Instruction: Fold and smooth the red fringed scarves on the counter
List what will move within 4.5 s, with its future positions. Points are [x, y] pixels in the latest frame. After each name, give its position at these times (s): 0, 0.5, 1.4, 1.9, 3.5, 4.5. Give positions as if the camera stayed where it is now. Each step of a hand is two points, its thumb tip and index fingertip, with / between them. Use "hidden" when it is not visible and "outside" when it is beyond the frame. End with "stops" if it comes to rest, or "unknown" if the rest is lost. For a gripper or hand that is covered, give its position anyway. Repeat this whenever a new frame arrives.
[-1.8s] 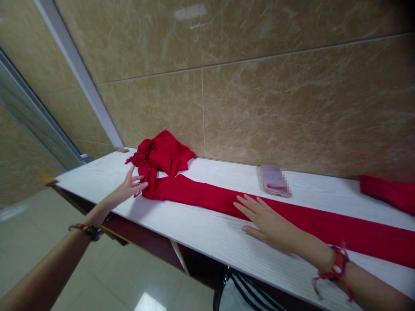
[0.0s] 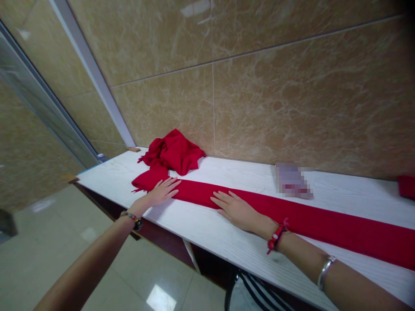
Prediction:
long red fringed scarf: [272, 207] [272, 207] [250, 203] [265, 204] [274, 203] [255, 204]
left hand: [177, 191]/[181, 183] [191, 196]/[196, 186] [233, 196]/[234, 184] [247, 200]/[249, 189] [342, 238]/[334, 214] [224, 205]/[224, 191]
right hand: [216, 212]/[209, 200] [214, 213]/[208, 200] [264, 209]/[262, 191] outside/[403, 233] unknown

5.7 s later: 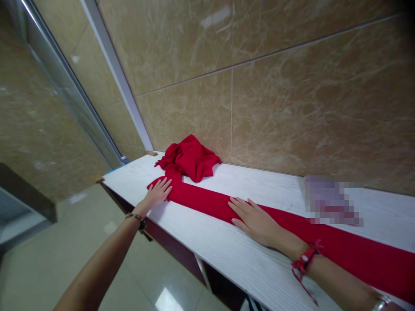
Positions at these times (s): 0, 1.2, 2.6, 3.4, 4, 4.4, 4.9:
long red fringed scarf: [276, 218] [274, 220] [297, 228] [288, 223] [272, 218] [281, 223] [279, 221]
left hand: [169, 190]/[171, 183] [150, 194]/[161, 187] [280, 225]/[280, 207] [340, 255]/[326, 227] unknown
right hand: [232, 222]/[227, 205] [237, 222]/[227, 217] [406, 275]/[373, 242] [374, 263]/[359, 233] outside outside [409, 269]/[388, 240]

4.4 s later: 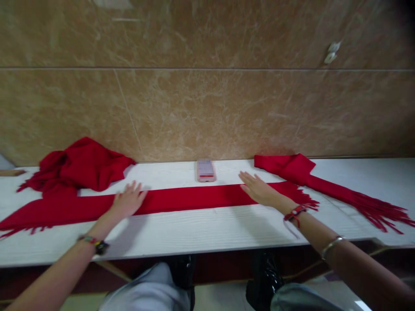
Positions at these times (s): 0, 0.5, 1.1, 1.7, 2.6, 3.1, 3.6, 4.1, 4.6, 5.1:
long red fringed scarf: [176, 200] [177, 199] [179, 201] [180, 201] [171, 200] [193, 198] [172, 198] [164, 195] [163, 195] [177, 197]
left hand: [145, 192]/[142, 186] [156, 199]/[158, 188] [116, 194]/[119, 186] [95, 210]/[98, 200] [20, 221]/[22, 216] [121, 208]/[125, 196] [130, 199]/[135, 190] [192, 194]/[197, 185] [193, 194]/[196, 186] [172, 192]/[175, 187]
right hand: [243, 187]/[238, 178] [225, 195]/[222, 186] [246, 189]/[240, 181] [205, 198]/[203, 189] [127, 216]/[127, 203] [164, 211]/[161, 198] [260, 194]/[254, 187] [262, 188]/[254, 182] [265, 185]/[260, 181] [254, 188]/[249, 184]

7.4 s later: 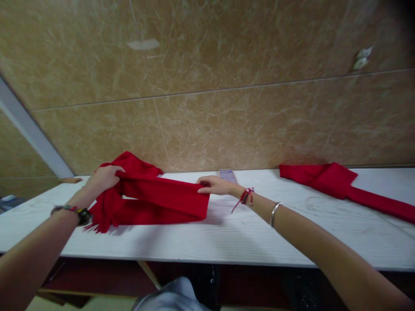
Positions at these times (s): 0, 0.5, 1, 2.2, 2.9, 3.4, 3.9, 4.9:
long red fringed scarf: [165, 195] [215, 197] [193, 199] [201, 190] [216, 182] [229, 192] [226, 191] [229, 191]
left hand: [116, 177]/[125, 175] [161, 174]/[168, 175] [163, 193]/[170, 186] [196, 177]/[193, 180] [212, 173]/[208, 179] [206, 178]/[204, 181] [199, 184]/[197, 186] [195, 181]/[191, 184]
right hand: [197, 192]/[196, 191] [281, 206]/[269, 197] [256, 208]/[245, 196] [260, 209]/[252, 200] [311, 167]/[313, 170] [335, 175]/[337, 177] [318, 181]/[312, 177] [315, 175]/[305, 170]

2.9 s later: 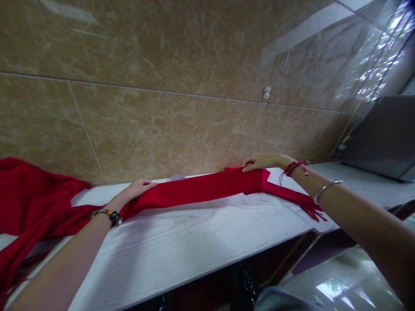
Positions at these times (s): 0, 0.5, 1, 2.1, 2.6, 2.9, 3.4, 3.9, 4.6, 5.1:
long red fringed scarf: [162, 194] [179, 203] [176, 202] [180, 201] [171, 204] [167, 206] [168, 208] [174, 207] [181, 205] [177, 205]
left hand: [158, 185]/[155, 191] [153, 191]/[152, 194] [143, 199]/[142, 201] [138, 196]/[134, 200] [148, 215]/[153, 204] [124, 212]/[127, 203] [25, 229]/[42, 219] [79, 215]/[87, 206] [93, 228]/[102, 215] [114, 222]/[121, 210]
right hand: [242, 172]/[244, 175] [258, 177]/[259, 178] [249, 182]/[246, 179] [247, 177]/[241, 174] [195, 215]/[192, 202] [196, 216]/[193, 203] [196, 218]/[193, 205] [197, 218]/[193, 205] [154, 230]/[146, 220] [135, 227]/[130, 215]

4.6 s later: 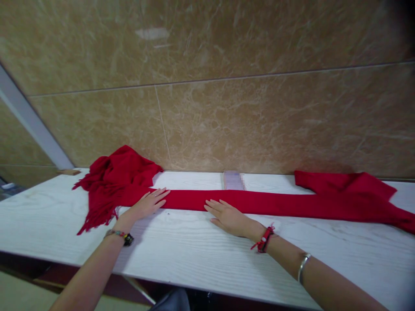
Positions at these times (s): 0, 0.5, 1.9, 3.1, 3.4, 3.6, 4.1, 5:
left hand: [165, 201]/[170, 193] [179, 201]/[183, 192] [160, 201]/[163, 192] [149, 202]/[154, 201] [141, 203]/[151, 200] [139, 203]/[147, 202] [122, 206]/[139, 199] [151, 200]/[155, 192]
right hand: [211, 220]/[204, 207] [195, 212]/[191, 199] [179, 216]/[173, 206] [170, 206]/[168, 205] [171, 208]/[166, 207] [171, 207]/[166, 205] [173, 208]/[164, 204] [168, 213]/[165, 202]

